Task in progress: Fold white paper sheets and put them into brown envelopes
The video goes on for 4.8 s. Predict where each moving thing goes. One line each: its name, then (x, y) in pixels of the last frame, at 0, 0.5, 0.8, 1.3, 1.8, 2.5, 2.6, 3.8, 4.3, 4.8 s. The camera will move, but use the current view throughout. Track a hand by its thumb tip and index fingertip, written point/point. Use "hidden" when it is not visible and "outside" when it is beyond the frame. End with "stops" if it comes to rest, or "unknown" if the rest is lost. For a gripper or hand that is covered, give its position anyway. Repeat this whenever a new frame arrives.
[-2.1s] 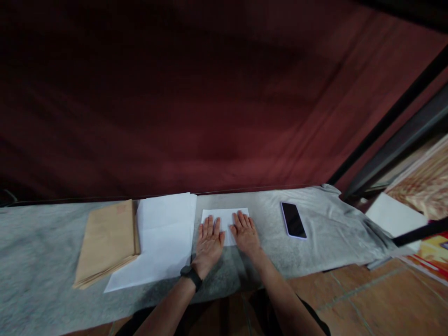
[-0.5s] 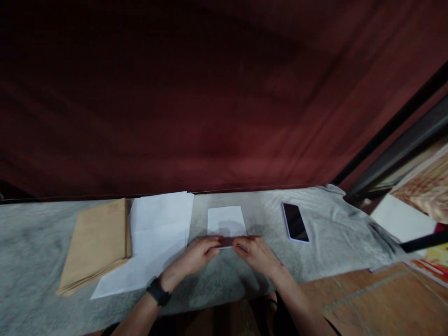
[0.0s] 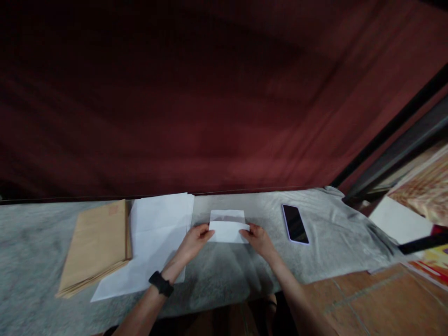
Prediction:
folded white paper sheet: (228, 227) (227, 223) (227, 224) (227, 223) (227, 224) (227, 223) (226, 224) (237, 221) (230, 230) (229, 230)
left hand: (214, 232)/(212, 238) (213, 225)/(212, 231) (210, 223)/(212, 226) (210, 222)/(209, 220) (211, 221)/(209, 219) (210, 220)/(208, 219) (209, 220)/(209, 221) (207, 204)/(210, 206) (209, 223)/(212, 217) (223, 223)/(225, 214)
right hand: (242, 231)/(243, 237) (241, 225)/(243, 223) (241, 223)/(244, 221) (240, 219)/(244, 217) (230, 224)/(230, 214) (227, 229)/(230, 216) (231, 227)/(234, 214) (253, 213)/(251, 211) (252, 221)/(252, 219) (249, 234)/(248, 233)

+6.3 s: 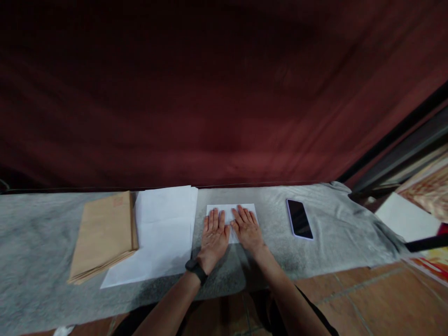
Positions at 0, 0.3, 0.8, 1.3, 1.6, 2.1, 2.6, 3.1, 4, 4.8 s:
folded white paper sheet: (231, 223) (231, 223) (232, 224) (232, 223) (232, 223) (240, 215) (241, 224) (233, 223) (231, 230) (229, 222)
left hand: (225, 228)/(223, 213) (227, 228)/(219, 213) (228, 227)/(218, 213) (236, 225)/(233, 212) (225, 224)/(217, 210) (216, 225)/(213, 210) (219, 232)/(230, 224) (220, 225)/(225, 217) (216, 243)/(216, 250) (213, 218)/(212, 219)
right hand: (234, 223)/(233, 211) (245, 221)/(249, 208) (255, 221)/(256, 220) (254, 224)/(254, 224) (255, 223)/(255, 227) (261, 210)/(263, 215) (255, 231)/(247, 228) (246, 239)/(238, 239) (248, 255)/(242, 254) (243, 220)/(245, 214)

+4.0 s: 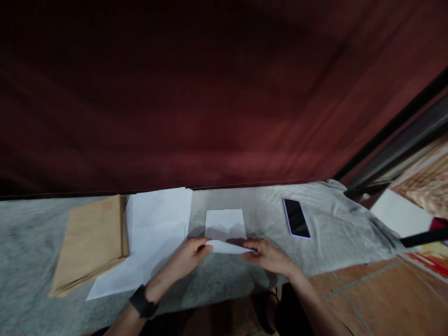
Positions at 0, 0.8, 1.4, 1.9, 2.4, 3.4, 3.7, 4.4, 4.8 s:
folded white paper sheet: (226, 232) (224, 224) stops
left hand: (211, 246)/(212, 253) (208, 221)/(207, 222) (208, 220)/(208, 223) (208, 218)/(207, 220) (208, 219)/(207, 217) (209, 220)/(205, 218) (210, 221)/(207, 215) (220, 233)/(214, 218) (215, 232)/(211, 218)
right hand: (244, 257)/(238, 257) (239, 221)/(241, 215) (238, 217)/(239, 210) (227, 227)/(229, 215) (224, 226)/(226, 212) (226, 230)/(231, 214) (226, 230)/(231, 214) (236, 228)/(239, 214) (224, 241)/(226, 222)

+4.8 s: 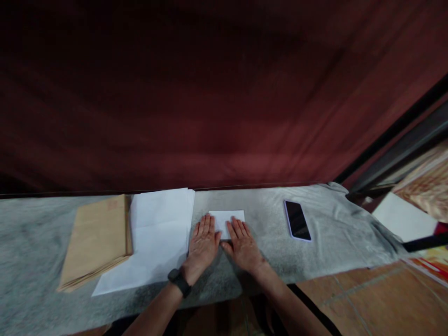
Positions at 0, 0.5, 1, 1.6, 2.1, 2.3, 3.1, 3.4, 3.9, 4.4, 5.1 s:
folded white paper sheet: (226, 224) (226, 225) (227, 224) (234, 215) (230, 223) (231, 223) (232, 217) (230, 220) (223, 215) (226, 213) (229, 223)
right hand: (225, 242)/(228, 223) (223, 243)/(228, 223) (225, 242)/(227, 223) (236, 219)/(232, 219) (245, 217)/(247, 221) (245, 215)/(247, 220) (246, 213)/(249, 216) (244, 214)/(246, 218) (254, 205)/(242, 210) (243, 218)/(245, 217) (241, 223)/(240, 209)

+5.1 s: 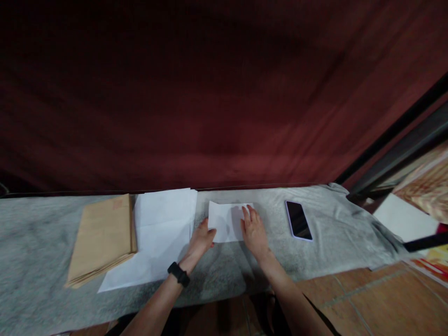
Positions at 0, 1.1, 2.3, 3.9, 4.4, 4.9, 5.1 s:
left hand: (217, 232)/(217, 225) (214, 227)/(214, 226) (226, 227)/(225, 228) (222, 247)/(223, 226) (221, 225)/(216, 229) (220, 221)/(216, 216) (218, 218)/(215, 210)
right hand: (243, 222)/(242, 209) (240, 228)/(246, 210) (249, 214)/(249, 213) (244, 241)/(236, 236) (245, 225)/(244, 230) (246, 221)/(245, 223) (245, 220)/(246, 219)

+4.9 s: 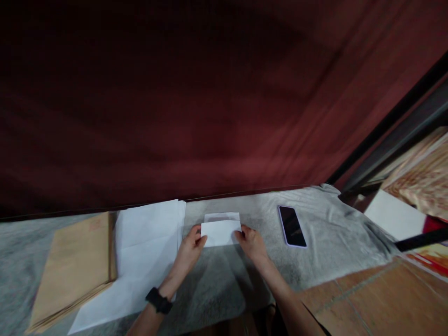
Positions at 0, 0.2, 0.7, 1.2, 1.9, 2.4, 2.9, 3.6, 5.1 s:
left hand: (209, 237)/(206, 230) (208, 233)/(205, 223) (208, 231)/(207, 221) (207, 230)/(208, 225) (207, 229)/(210, 223) (207, 229)/(209, 224) (208, 229)/(208, 223) (206, 232)/(207, 222) (215, 243)/(224, 231)
right hand: (238, 233)/(237, 235) (237, 231)/(238, 230) (237, 227)/(241, 222) (238, 226)/(241, 221) (221, 234)/(222, 221) (224, 234)/(227, 220) (232, 233)/(235, 219) (216, 247)/(219, 227) (237, 231)/(243, 233)

